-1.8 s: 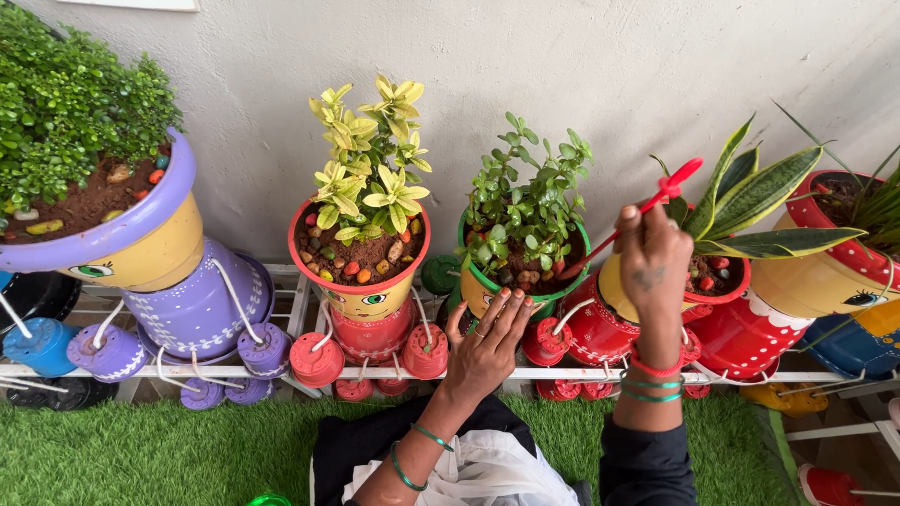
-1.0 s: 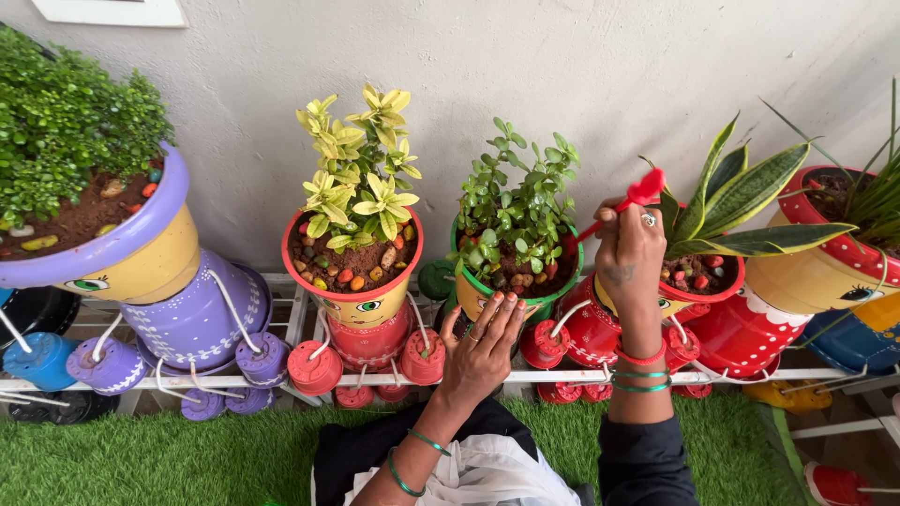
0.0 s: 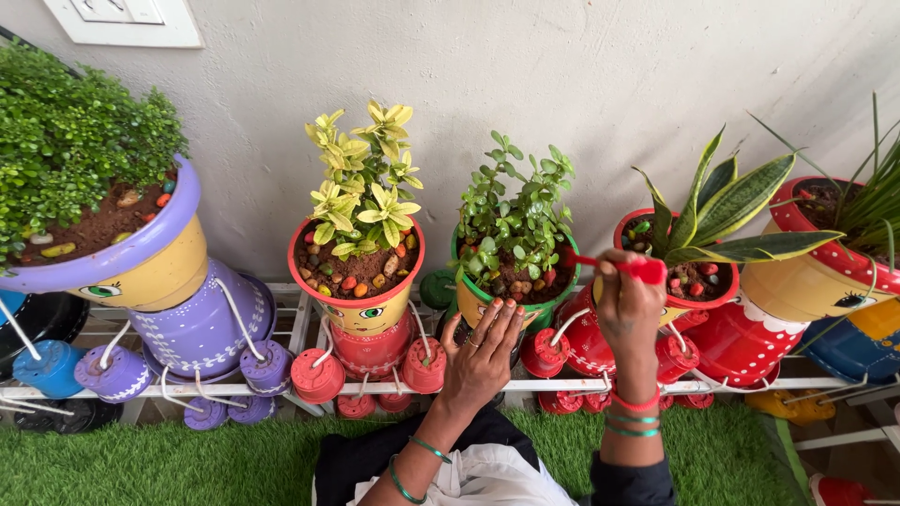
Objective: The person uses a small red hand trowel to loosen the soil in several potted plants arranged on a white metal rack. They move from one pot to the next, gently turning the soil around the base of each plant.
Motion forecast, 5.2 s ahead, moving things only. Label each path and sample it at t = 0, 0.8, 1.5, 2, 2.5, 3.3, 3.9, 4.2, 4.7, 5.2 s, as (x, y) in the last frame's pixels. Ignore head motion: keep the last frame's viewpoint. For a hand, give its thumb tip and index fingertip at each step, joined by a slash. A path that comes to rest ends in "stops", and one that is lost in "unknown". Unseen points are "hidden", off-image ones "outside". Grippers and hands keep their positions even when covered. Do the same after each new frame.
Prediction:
small red plastic trowel: (605, 264) (631, 310) (613, 342) (571, 319) (561, 318) (555, 309) stops
small green leafy sprig: hidden hidden hidden hidden (440, 276) (453, 308) (471, 327) (471, 328) (473, 332) (465, 324)
left hand: (503, 337)/(522, 313) (505, 320)/(490, 291) (455, 241)/(449, 240) (454, 231)/(450, 233) (431, 260)/(437, 260) (443, 288)/(445, 298) (464, 304)/(458, 306) (461, 306)/(456, 309) (464, 310)/(459, 313) (456, 305)/(460, 313)
right hand: (608, 255)/(606, 260) (633, 312)/(632, 298) (615, 352)/(611, 334) (564, 319)/(562, 307) (552, 316)/(550, 302) (512, 363)/(522, 354) (479, 354)/(492, 348) (481, 362)/(491, 348) (488, 353)/(495, 349) (533, 355)/(542, 350)

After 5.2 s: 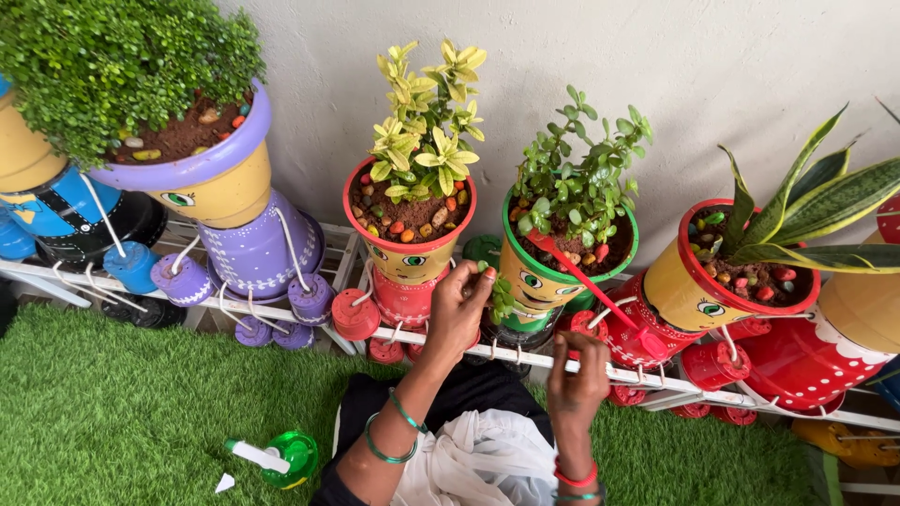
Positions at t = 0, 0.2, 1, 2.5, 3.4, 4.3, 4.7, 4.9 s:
small red plastic trowel: (599, 292) (599, 292) (646, 321) (648, 282) (645, 294) (651, 285) stops
small green leafy sprig: (498, 292) (490, 265) (522, 213) hidden hidden hidden hidden hidden
left hand: (492, 271)/(494, 281) (479, 248)/(479, 259) (515, 206)/(506, 199) (542, 299)/(548, 266) stops
right hand: (561, 338)/(572, 334) (579, 347)/(622, 321) (658, 337)/(660, 324) (653, 289)/(649, 285) (652, 303)/(651, 294) (653, 289)/(655, 286) stops

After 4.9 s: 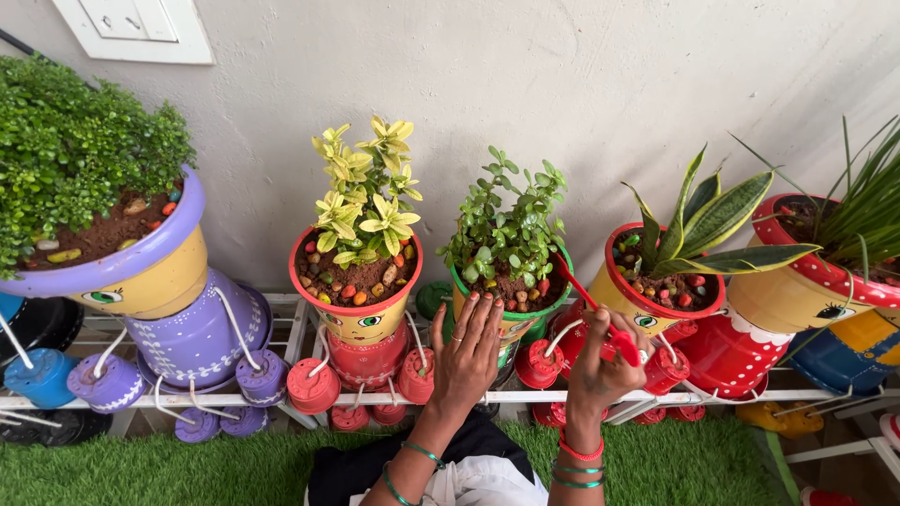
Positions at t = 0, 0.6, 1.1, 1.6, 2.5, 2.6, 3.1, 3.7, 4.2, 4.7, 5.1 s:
small red plastic trowel: (591, 304) (578, 306) (582, 314) (602, 337) (614, 285) (616, 289) (588, 324) (608, 320) (609, 318) (618, 310) (620, 307)
left hand: (497, 334)/(499, 304) (496, 334)/(497, 305) (496, 333)/(498, 304) (493, 333)/(497, 304) (480, 332)/(473, 315) (480, 332)/(475, 315) (481, 334)/(480, 318) stops
right hand: (600, 309)/(597, 307) (580, 309)/(579, 307) (591, 313)/(588, 312) (613, 339)/(607, 338) (645, 272)/(630, 278) (640, 282)/(627, 284) (596, 324)/(587, 319) (627, 329)/(617, 319) (628, 324)/(620, 315) (650, 315)/(637, 311) (645, 308)/(633, 307)

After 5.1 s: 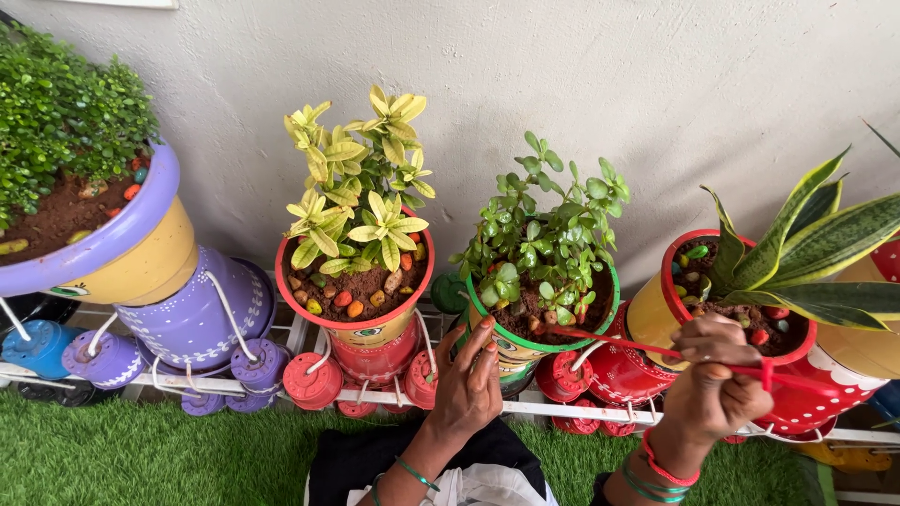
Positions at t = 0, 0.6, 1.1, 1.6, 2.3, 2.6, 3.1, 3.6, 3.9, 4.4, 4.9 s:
small red plastic trowel: (675, 354) (625, 334) (670, 368) (628, 341) (640, 356) (667, 365) (663, 356) (680, 351) (694, 345) (711, 344) (656, 323)
left hand: (493, 355)/(495, 348) (493, 355)/(496, 346) (494, 354)/(496, 344) (495, 353)/(499, 344) (495, 354)/(498, 344) (494, 354)/(498, 344) (494, 354)/(499, 344) (492, 353)/(496, 341) (500, 349)/(505, 334) (526, 335)/(555, 330) (506, 334)/(525, 317)
right hand: (712, 366)/(693, 353) (634, 334)/(624, 330) (697, 352)/(677, 357) (653, 344)/(641, 347) (650, 359)/(637, 347) (667, 357)/(654, 344) (676, 354)/(666, 344) (692, 350)/(683, 340) (705, 340)/(694, 339) (730, 347)/(706, 346) (666, 322)/(657, 320)

